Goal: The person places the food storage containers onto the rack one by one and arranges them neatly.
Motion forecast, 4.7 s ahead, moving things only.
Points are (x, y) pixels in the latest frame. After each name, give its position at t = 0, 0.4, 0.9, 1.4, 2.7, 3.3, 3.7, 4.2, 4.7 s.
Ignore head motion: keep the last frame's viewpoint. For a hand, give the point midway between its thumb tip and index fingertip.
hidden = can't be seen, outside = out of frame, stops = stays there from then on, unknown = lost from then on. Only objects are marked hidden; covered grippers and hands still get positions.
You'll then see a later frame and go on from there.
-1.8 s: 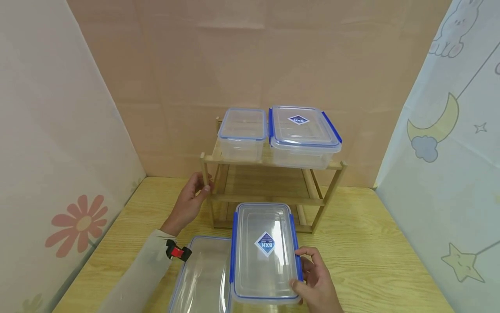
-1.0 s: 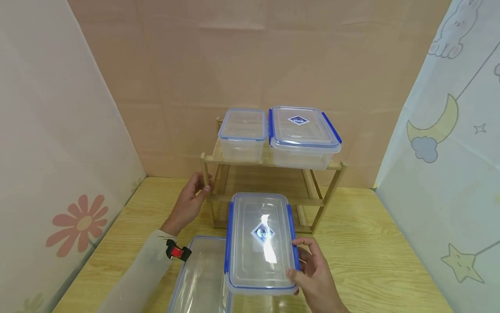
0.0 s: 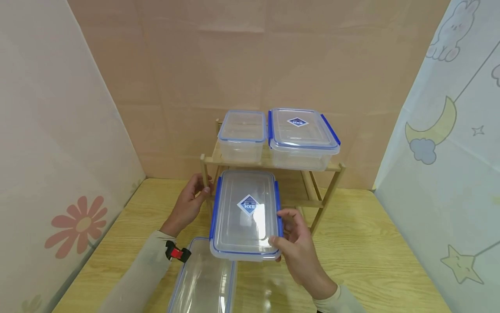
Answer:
clear container with dark blue clips and diamond label: (246, 216) (243, 209) (243, 201) (242, 196) (243, 183) stops
right hand: (279, 230) (274, 222) (270, 207) (267, 204) (267, 189) (268, 190) (270, 193) (275, 203) (272, 224)

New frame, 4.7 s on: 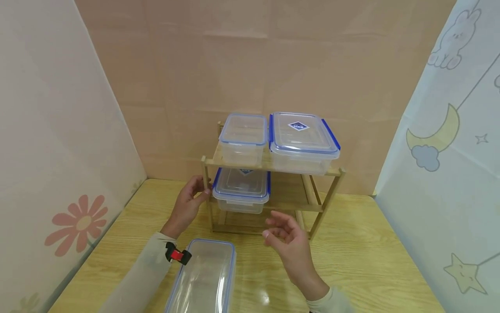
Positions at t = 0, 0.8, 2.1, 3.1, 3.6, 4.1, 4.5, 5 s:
long clear container with light blue rim: (201, 283) (201, 283) (201, 283) (201, 283) (202, 285) (206, 286) (213, 284) (221, 282)
right hand: (271, 227) (251, 264) (230, 306) (227, 303) (230, 306) (234, 307) (242, 304) (251, 303)

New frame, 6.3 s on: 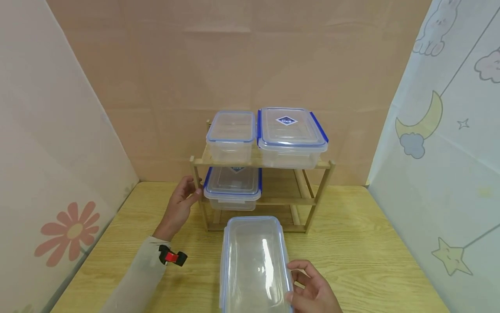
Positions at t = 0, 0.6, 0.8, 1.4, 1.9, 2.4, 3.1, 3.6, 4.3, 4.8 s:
long clear container with light blue rim: (255, 268) (277, 256) (286, 250) (297, 230) (299, 217) (297, 211) (295, 208) (295, 202) (293, 193) hidden
right hand: (290, 287) (317, 274) (326, 266) (336, 248) (334, 234) (333, 224) (327, 224) (326, 217) (322, 208) unknown

